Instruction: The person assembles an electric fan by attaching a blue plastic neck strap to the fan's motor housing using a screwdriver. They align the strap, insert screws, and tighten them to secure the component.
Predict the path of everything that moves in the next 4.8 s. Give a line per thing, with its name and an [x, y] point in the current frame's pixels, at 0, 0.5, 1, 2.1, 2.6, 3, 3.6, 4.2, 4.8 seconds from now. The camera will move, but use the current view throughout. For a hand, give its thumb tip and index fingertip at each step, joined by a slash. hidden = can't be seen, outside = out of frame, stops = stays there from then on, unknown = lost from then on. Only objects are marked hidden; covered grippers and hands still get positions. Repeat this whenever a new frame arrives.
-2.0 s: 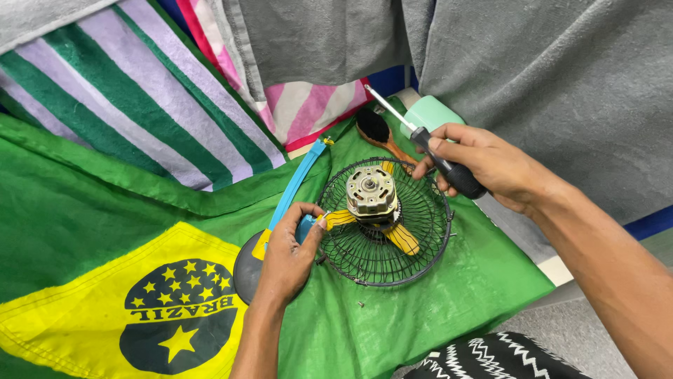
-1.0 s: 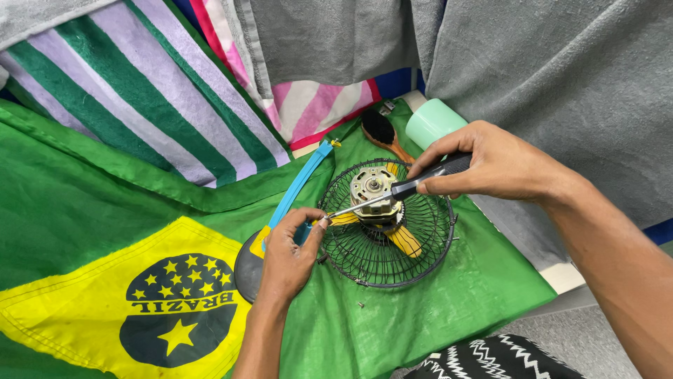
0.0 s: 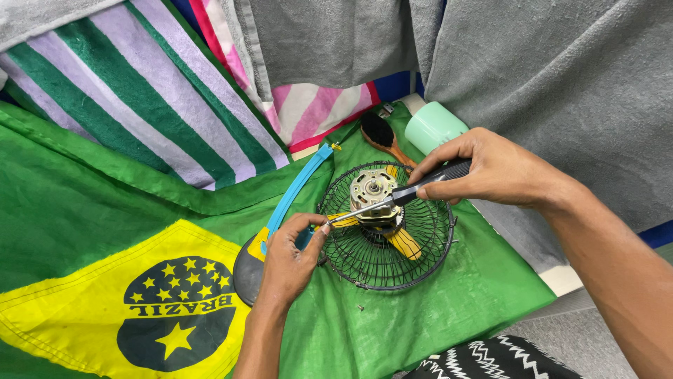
black-handled screwdriver: [401, 197] [399, 201] [398, 200] [382, 191] [380, 193] [379, 194] [376, 199] stops
curved blue plastic neck strap: [273, 222] [271, 226] [266, 225] [255, 228] [254, 228] [255, 228] [251, 227] [247, 231] [247, 233]
left hand: [327, 229]/[325, 223] [328, 236]/[323, 220] [338, 245]/[330, 221] [330, 246]/[317, 226] [324, 243]/[309, 218] [321, 246]/[310, 223] [310, 241]/[301, 218] [308, 252]/[306, 230] [311, 248]/[305, 229]
right hand: [424, 198]/[413, 186] [430, 207]/[422, 185] [416, 171]/[426, 179] [409, 166]/[428, 174] [419, 177]/[422, 180] [419, 178]/[419, 176] [410, 178]/[416, 190] [407, 182]/[411, 184] [405, 170]/[418, 187]

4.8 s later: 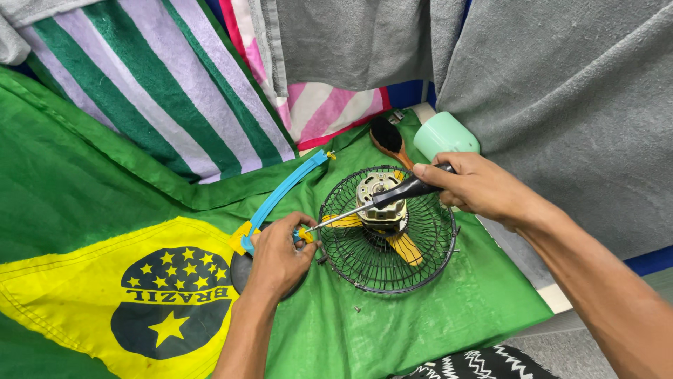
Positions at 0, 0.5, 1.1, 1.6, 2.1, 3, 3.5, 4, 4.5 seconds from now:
black-handled screwdriver: [383, 200] [388, 201] [390, 197] [392, 194] [392, 199] [393, 203] [387, 207] [392, 214] [391, 207]
left hand: [316, 244]/[313, 224] [313, 244]/[316, 225] [322, 236]/[313, 216] [313, 240]/[320, 219] [311, 239]/[318, 218] [311, 242]/[319, 218] [302, 238]/[312, 215] [306, 241]/[316, 217] [306, 242]/[318, 216]
right hand: [419, 174]/[430, 192] [424, 191]/[422, 189] [429, 183]/[425, 185] [431, 167]/[442, 183] [429, 192]/[419, 186] [421, 183]/[427, 190] [422, 190]/[437, 207] [424, 198]/[419, 204] [420, 188]/[429, 199]

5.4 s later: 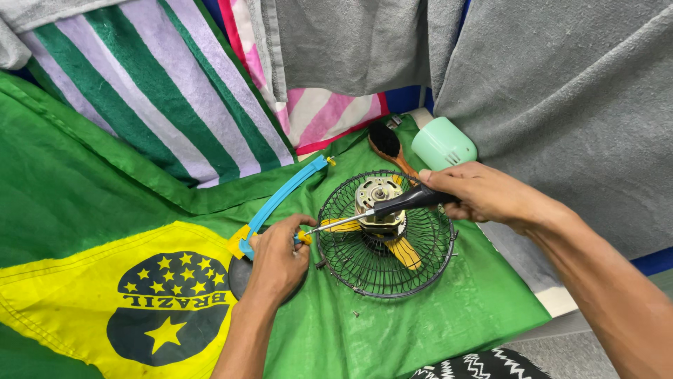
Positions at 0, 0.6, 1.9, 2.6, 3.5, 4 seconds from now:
black-handled screwdriver: [384, 208] [384, 217] [392, 202] [486, 170] [434, 199] [402, 199]
curved blue plastic neck strap: [252, 225] [247, 224] [258, 225] [334, 193] [202, 247] [289, 236]
left hand: [303, 248]/[312, 224] [301, 247]/[310, 222] [307, 241]/[307, 220] [358, 217]/[345, 202] [325, 226]/[309, 202] [390, 152]/[385, 148]
right hand: [423, 181]/[433, 208] [418, 187]/[425, 214] [430, 177]/[443, 204] [476, 205]/[471, 204] [411, 217]/[392, 225] [369, 240]/[372, 229]

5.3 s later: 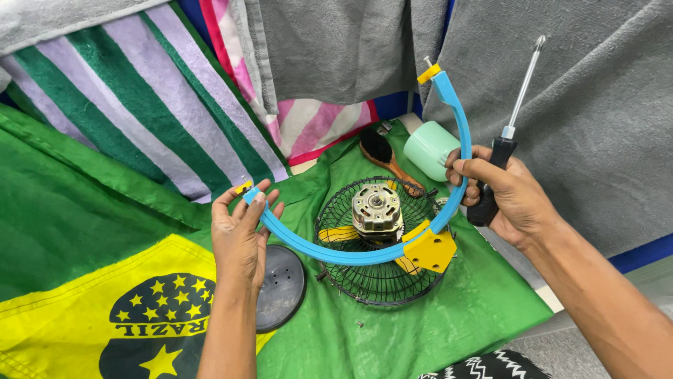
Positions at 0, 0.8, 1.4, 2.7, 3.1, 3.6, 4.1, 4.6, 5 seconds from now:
black-handled screwdriver: [506, 140] [500, 129] [502, 124] [547, 100] [504, 104] [469, 147] [448, 158] [438, 167] [449, 178]
curved blue plastic neck strap: [394, 252] [402, 247] [407, 235] [419, 208] [397, 157] [375, 165] [372, 162] [373, 166] [375, 170]
left hand: [261, 196]/[244, 188] [257, 200]/[260, 205] [265, 192]/[260, 196] [274, 167]/[263, 151] [275, 162]/[258, 147] [284, 191]/[265, 181] [289, 211]/[289, 205] [304, 225]/[302, 214] [316, 235]/[313, 230]
right hand: [459, 165]/[451, 162] [450, 168]/[445, 162] [457, 155]/[446, 148] [497, 128]/[482, 122] [468, 136]/[460, 118] [454, 136]/[437, 148] [436, 163]/[427, 160] [428, 175]/[425, 175] [427, 193]/[437, 186]

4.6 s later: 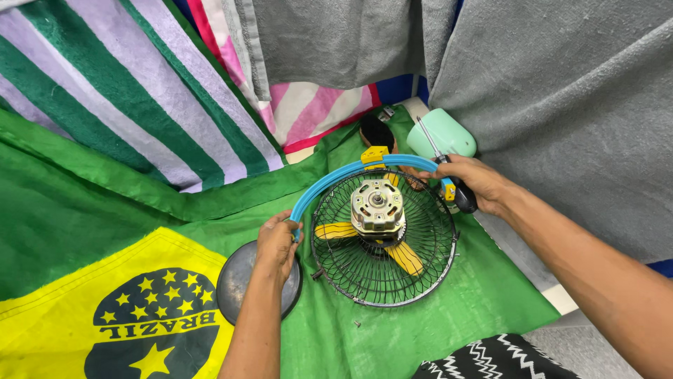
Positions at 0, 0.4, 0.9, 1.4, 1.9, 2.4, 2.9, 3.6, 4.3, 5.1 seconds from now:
black-handled screwdriver: [444, 164] [454, 175] [457, 191] [440, 189] [434, 197] [439, 198] [444, 183] [436, 194] [439, 192] [440, 200]
curved blue plastic neck strap: [372, 161] [374, 165] [382, 168] [358, 176] [350, 190] [353, 194] [358, 181] [358, 182] [359, 181] [366, 183]
fan cage with motor and yellow blades: [383, 237] [383, 237] [384, 238] [375, 250] [378, 262] [378, 267] [381, 275] stops
left hand: [297, 225]/[295, 212] [309, 234]/[306, 228] [311, 232]/[316, 234] [310, 273]/[307, 261] [309, 287]/[301, 275] [306, 288]/[301, 280] [299, 259]/[288, 250] [299, 257]/[290, 246] [301, 258]/[292, 250] [300, 253]/[292, 245]
right hand: [433, 173]/[428, 172] [431, 192]/[440, 183] [438, 199]/[442, 206] [426, 204]/[425, 206] [421, 212]/[419, 215] [423, 215]/[424, 218] [428, 201]/[431, 202] [425, 211]/[424, 211] [425, 208]/[420, 206] [430, 217]/[429, 217]

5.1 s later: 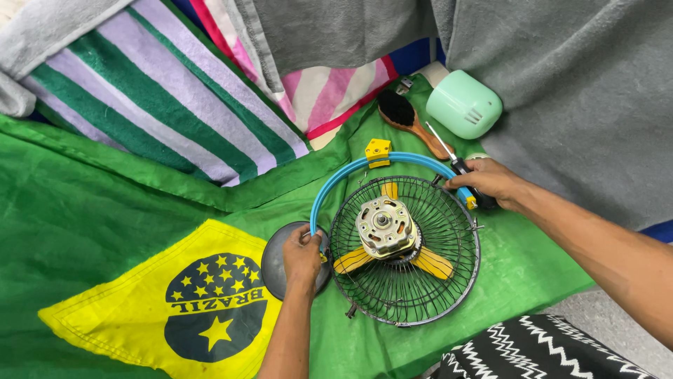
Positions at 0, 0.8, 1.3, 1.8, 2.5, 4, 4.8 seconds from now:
black-handled screwdriver: [460, 166] [467, 169] [473, 179] [477, 187] [469, 178] [458, 134] [463, 114]
curved blue plastic neck strap: [379, 158] [385, 156] [380, 159] [381, 164] [366, 154] [356, 155] [356, 171]
left hand: [320, 232]/[314, 226] [325, 234]/[320, 232] [324, 253]/[323, 246] [327, 260]/[327, 252] [324, 257]/[322, 248] [293, 229]/[286, 214] [282, 161]/[272, 144]
right hand: [449, 185]/[449, 186] [452, 187]/[456, 189] [458, 198]/[468, 203] [461, 200]/[469, 209] [453, 193]/[460, 197] [443, 143]/[442, 149] [443, 125]/[445, 131]

